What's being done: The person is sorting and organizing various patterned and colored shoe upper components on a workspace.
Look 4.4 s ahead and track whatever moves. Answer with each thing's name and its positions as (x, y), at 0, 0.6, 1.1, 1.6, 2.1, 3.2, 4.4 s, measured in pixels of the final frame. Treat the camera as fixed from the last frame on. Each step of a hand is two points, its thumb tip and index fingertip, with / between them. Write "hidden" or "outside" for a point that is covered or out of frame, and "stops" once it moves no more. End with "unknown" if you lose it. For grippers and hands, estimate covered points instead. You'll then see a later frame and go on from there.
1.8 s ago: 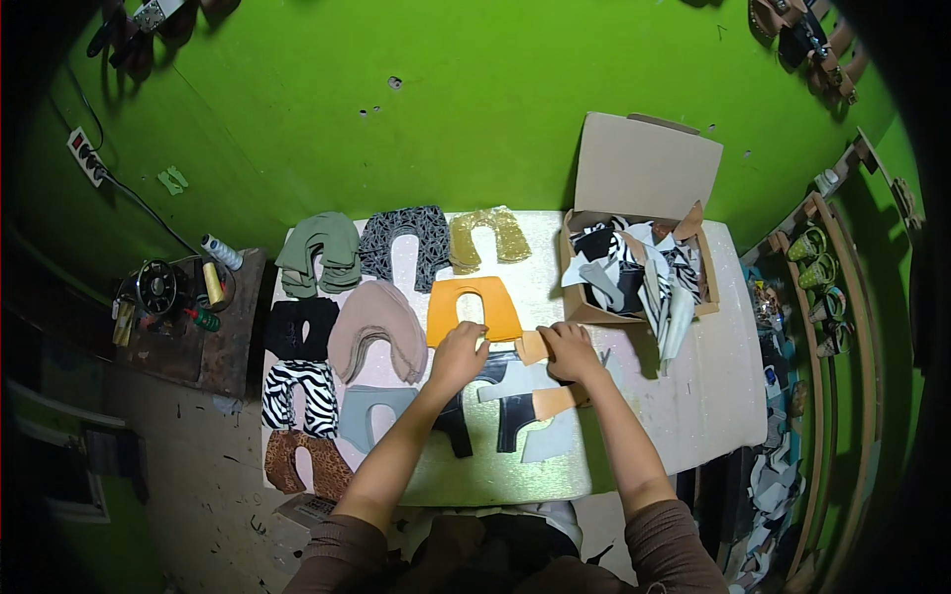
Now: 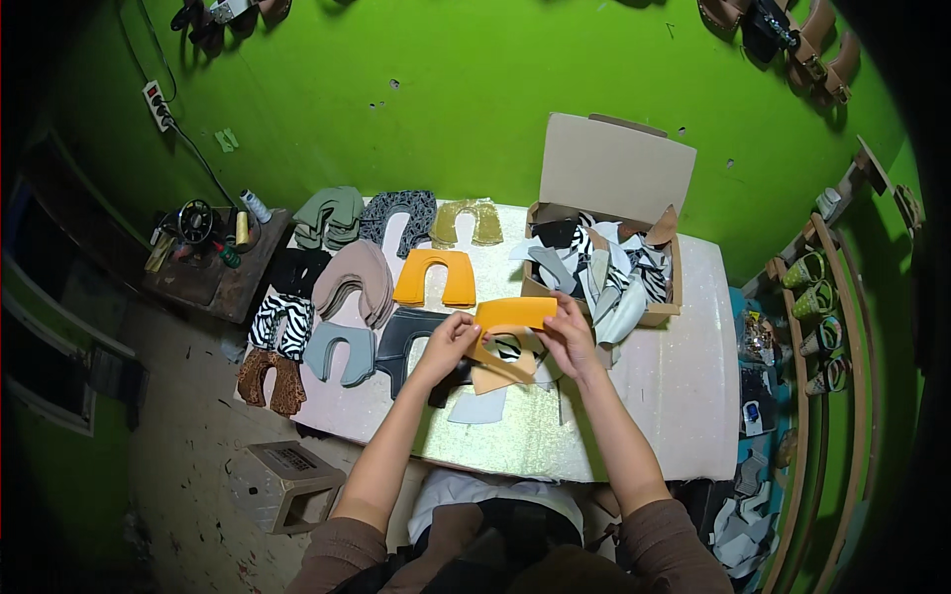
orange U-shaped shoe upper: (514, 313) (456, 306) (436, 261) (438, 261) (437, 261) (448, 262) (447, 252)
orange U-shaped shoe upper: (502, 373) (502, 373) (502, 373) (502, 373) (502, 373) (502, 373) (491, 330)
left hand: (479, 326)/(481, 326) (433, 327)/(433, 320) (411, 273)/(407, 267) (433, 290)/(413, 260) (435, 293)/(414, 262) (439, 271)/(439, 266) (484, 339)/(485, 316)
right hand: (548, 318)/(550, 293) (487, 311)/(486, 307) (467, 280)/(472, 272) (447, 292)/(473, 265) (457, 286)/(468, 257) (458, 280)/(462, 266) (502, 333)/(504, 311)

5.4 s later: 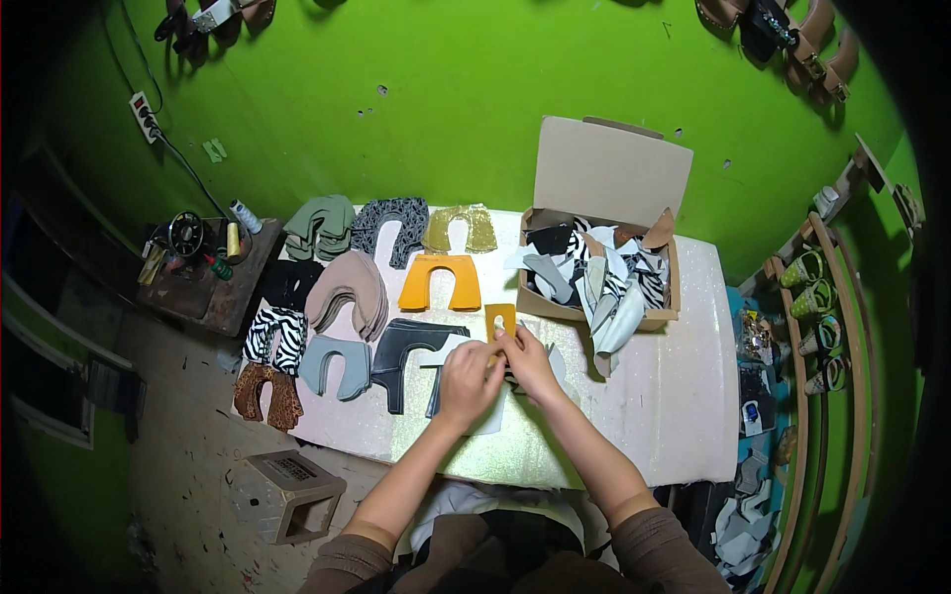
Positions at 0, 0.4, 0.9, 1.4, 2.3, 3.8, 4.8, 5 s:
orange U-shaped shoe upper: (501, 322) (478, 332) (446, 277) (449, 265) (446, 267) (440, 261) stops
black U-shaped shoe upper with white backing: (487, 417) (487, 417) (487, 417) (487, 417) (487, 417) (495, 369) (427, 337) (431, 336)
left hand: (497, 359)/(491, 340) (457, 348)/(438, 313) (420, 292)/(417, 291) (428, 282)/(416, 266) (433, 303)/(419, 268) (457, 384)/(438, 366) (395, 352)/(383, 330) (399, 354)/(392, 329)
right hand: (503, 332)/(501, 326) (502, 338)/(491, 332) (478, 298)/(480, 286) (481, 281)/(484, 271) (462, 303)/(478, 274) (533, 372)/(535, 363) (475, 362)/(475, 373) (475, 368)/(475, 377)

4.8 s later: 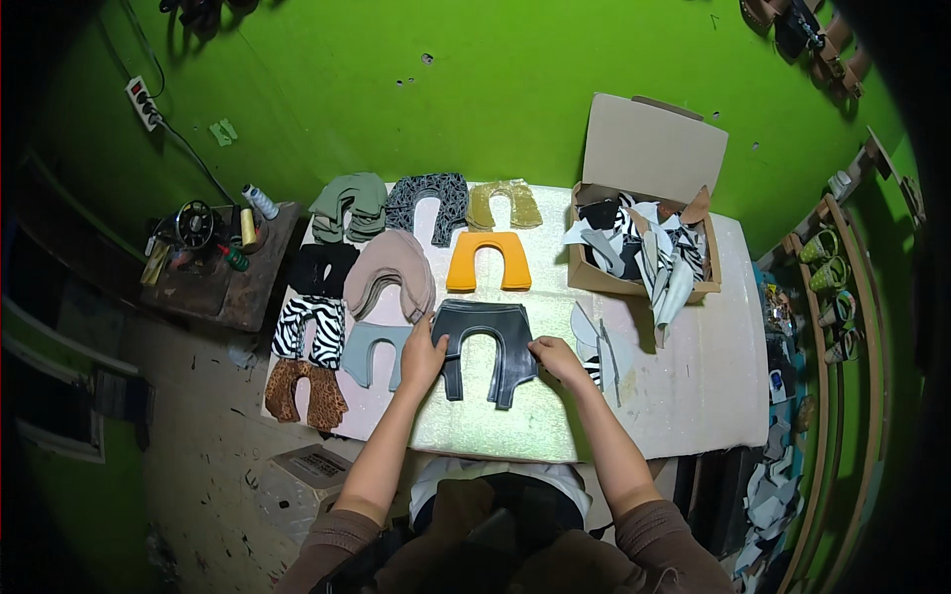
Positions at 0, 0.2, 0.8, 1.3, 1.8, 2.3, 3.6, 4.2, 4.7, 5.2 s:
left hand: (445, 337)/(430, 315) (449, 339)/(440, 312) (479, 343)/(477, 302) (479, 336)/(475, 310) (482, 335)/(477, 312) (484, 331)/(482, 308) (486, 365)/(488, 329) (493, 364)/(486, 331) (581, 394)/(579, 368) (590, 391)/(576, 375)
right hand: (527, 342)/(526, 353) (527, 348)/(525, 357) (529, 345)/(544, 339) (493, 337)/(496, 308) (495, 334)/(496, 310) (499, 330)/(502, 309) (496, 333)/(496, 302) (515, 363)/(514, 342) (597, 375)/(611, 348) (617, 382)/(616, 369)

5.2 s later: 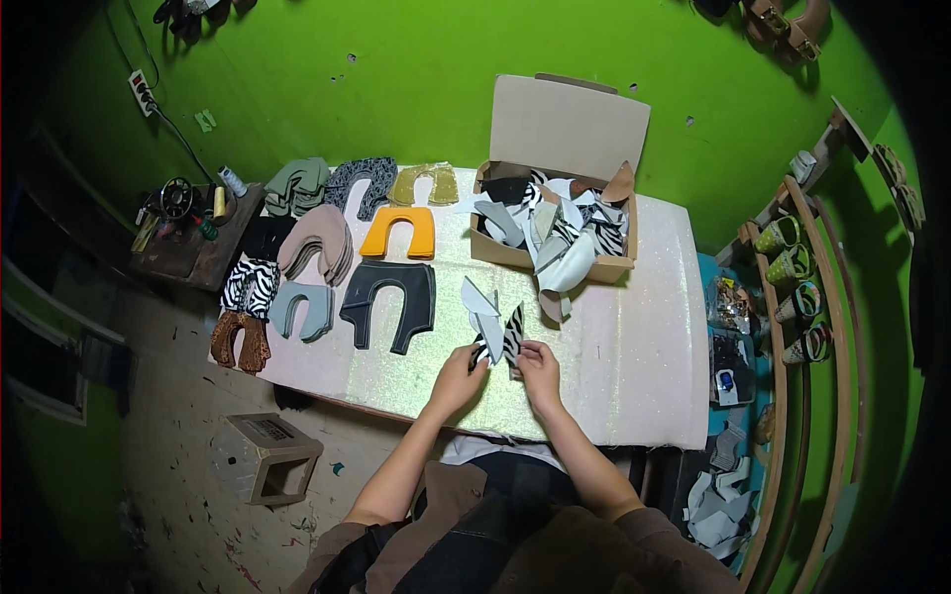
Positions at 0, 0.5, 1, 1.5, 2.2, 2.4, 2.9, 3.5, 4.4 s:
small zebra-print piece: (514, 331) (480, 360) (426, 340) (423, 345) (426, 346) (439, 355) (435, 343) hidden hidden
small zebra-print piece: hidden hidden (472, 336) (468, 338) (470, 367) (472, 362) (481, 341) (434, 348) (351, 372)
left hand: (487, 361)/(477, 345) (458, 359)/(462, 351) (409, 347)/(417, 344) (401, 346)/(412, 347) (404, 344)/(416, 350) (418, 350)/(429, 357) (414, 345)/(428, 346) (417, 343)/(430, 350) (350, 389)/(342, 364)
right hand: (519, 357)/(521, 344) (490, 365)/(499, 350) (475, 355)/(487, 338) (462, 355)/(481, 326) (496, 348)/(498, 346) (501, 349)/(500, 341) (520, 341)/(517, 333) (467, 356)/(463, 349) (376, 384)/(382, 370)

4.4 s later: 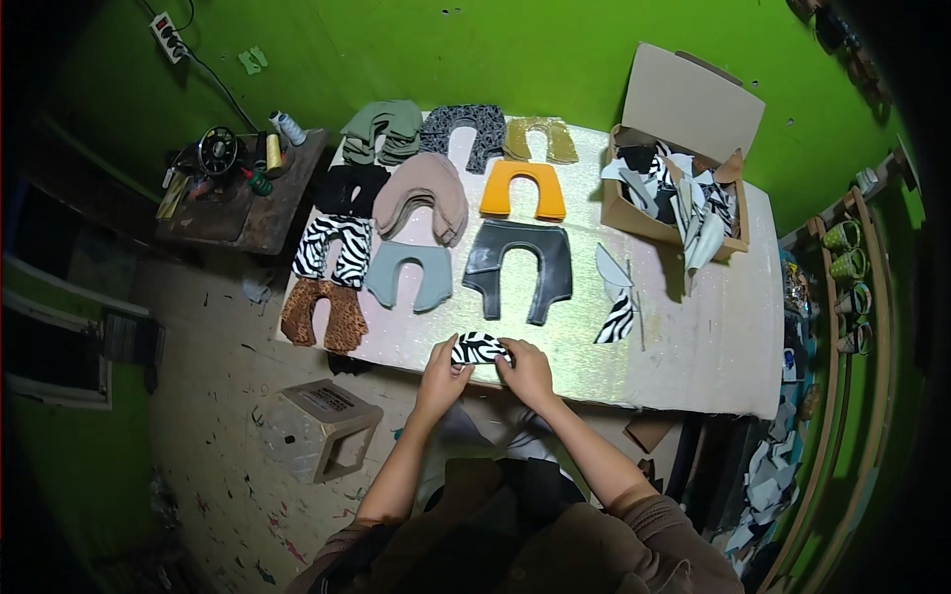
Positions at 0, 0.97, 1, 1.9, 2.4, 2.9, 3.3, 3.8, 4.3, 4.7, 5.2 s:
small zebra-print piece: (477, 347) (409, 336) (409, 336) (398, 336) stops
small zebra-print piece: (617, 319) (617, 319) (617, 319) (617, 319) (615, 320) (599, 330) (591, 340) (581, 334) (586, 335) hidden hidden
small zebra-print piece: hidden hidden hidden hidden hidden (616, 296) (613, 293) (600, 260) (586, 327) (564, 327) (448, 344)
left hand: (470, 365)/(457, 337) (402, 350)/(404, 325) (402, 351)/(404, 325) (508, 357)/(513, 339) (587, 360)/(591, 339) (587, 348)/(584, 314) (568, 337)/(566, 334) (547, 337)/(554, 331) (558, 327)/(566, 329) (547, 330)/(553, 327) (429, 350)/(427, 339)
right hand: (500, 358)/(504, 341) (425, 354)/(429, 331) (425, 354)/(428, 331) (524, 350)/(529, 347) (593, 337)/(622, 317) (612, 332)/(614, 316) (612, 306)/(614, 296) (604, 278)/(611, 271) (602, 324)/(592, 315) (577, 329)/(580, 306) (466, 350)/(470, 328)

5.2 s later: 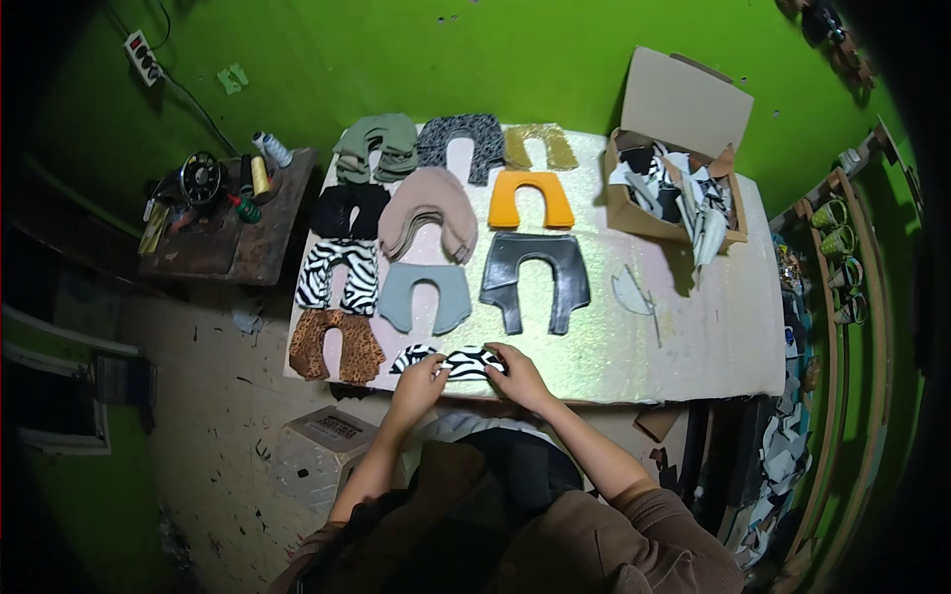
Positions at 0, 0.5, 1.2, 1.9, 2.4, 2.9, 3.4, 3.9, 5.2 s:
small zebra-print piece: (468, 362) (423, 361) stops
small zebra-print piece: (632, 294) (632, 294) (632, 294) (632, 294) (616, 292) (620, 297) (585, 304) (572, 303) hidden
small beige piece: (669, 318) (669, 318) (669, 318) (669, 318) hidden hidden hidden hidden (645, 317)
left hand: (448, 371)/(443, 360) (405, 373)/(400, 357) (424, 374)/(421, 343) (529, 361)/(536, 347) (606, 309)/(604, 299) (597, 316)/(587, 293) (566, 313)/(568, 312) (546, 310)/(552, 311) (587, 312)/(588, 313)
right hand: (486, 367)/(487, 344) (442, 370)/(446, 350) (437, 372)/(440, 349) (536, 362)/(542, 362) (612, 316)/(625, 289) (627, 314)/(618, 309) (624, 311)/(624, 295) (640, 294)/(636, 289) (639, 323)/(649, 308)

